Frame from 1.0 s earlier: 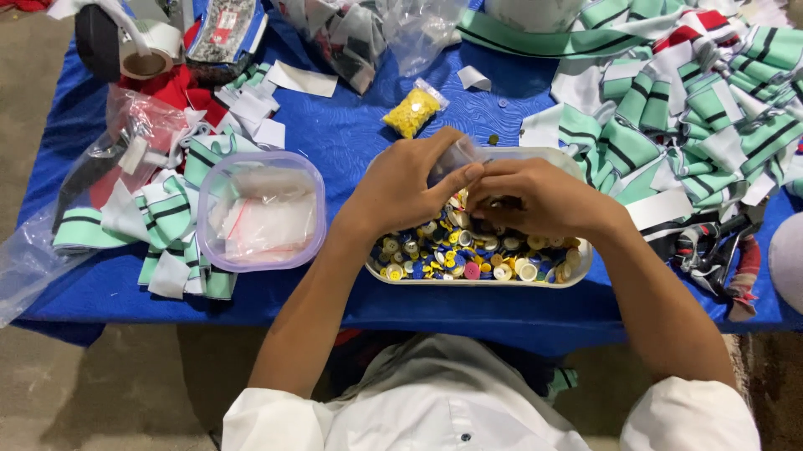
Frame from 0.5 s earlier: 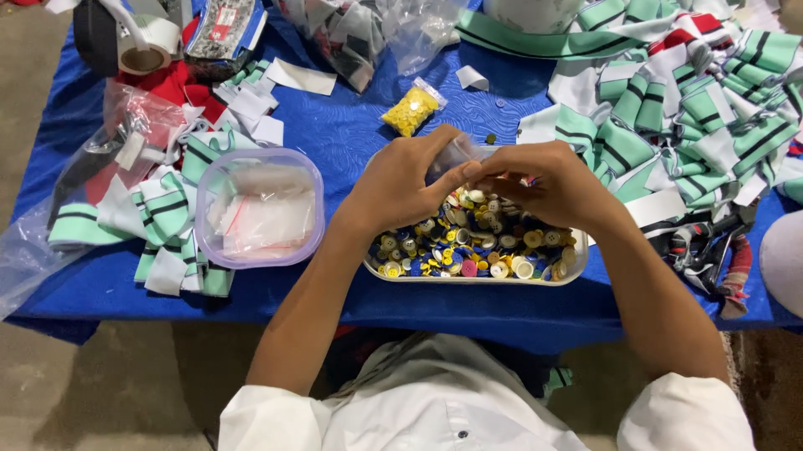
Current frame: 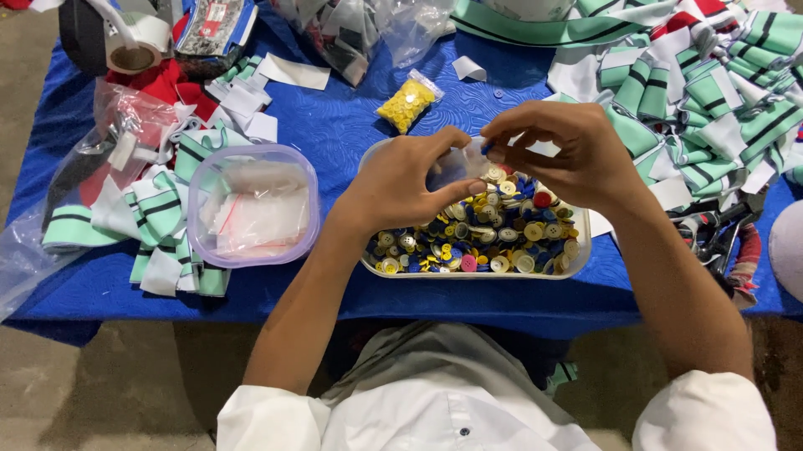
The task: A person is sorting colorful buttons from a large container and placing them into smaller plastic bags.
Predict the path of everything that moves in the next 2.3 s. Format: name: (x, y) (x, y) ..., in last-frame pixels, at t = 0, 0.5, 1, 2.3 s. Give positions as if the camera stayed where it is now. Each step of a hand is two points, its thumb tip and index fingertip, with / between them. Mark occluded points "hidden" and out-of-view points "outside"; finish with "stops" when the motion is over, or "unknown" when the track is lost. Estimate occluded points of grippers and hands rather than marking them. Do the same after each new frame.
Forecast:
small clear plastic bag: (462, 163) (446, 143) stops
left hand: (484, 191)/(471, 151) (472, 152)/(460, 128) (475, 162)/(456, 131) (471, 156)/(457, 140)
right hand: (499, 156)/(484, 137) (497, 164)/(477, 164) (459, 225)/(453, 195) (489, 168)/(472, 169)

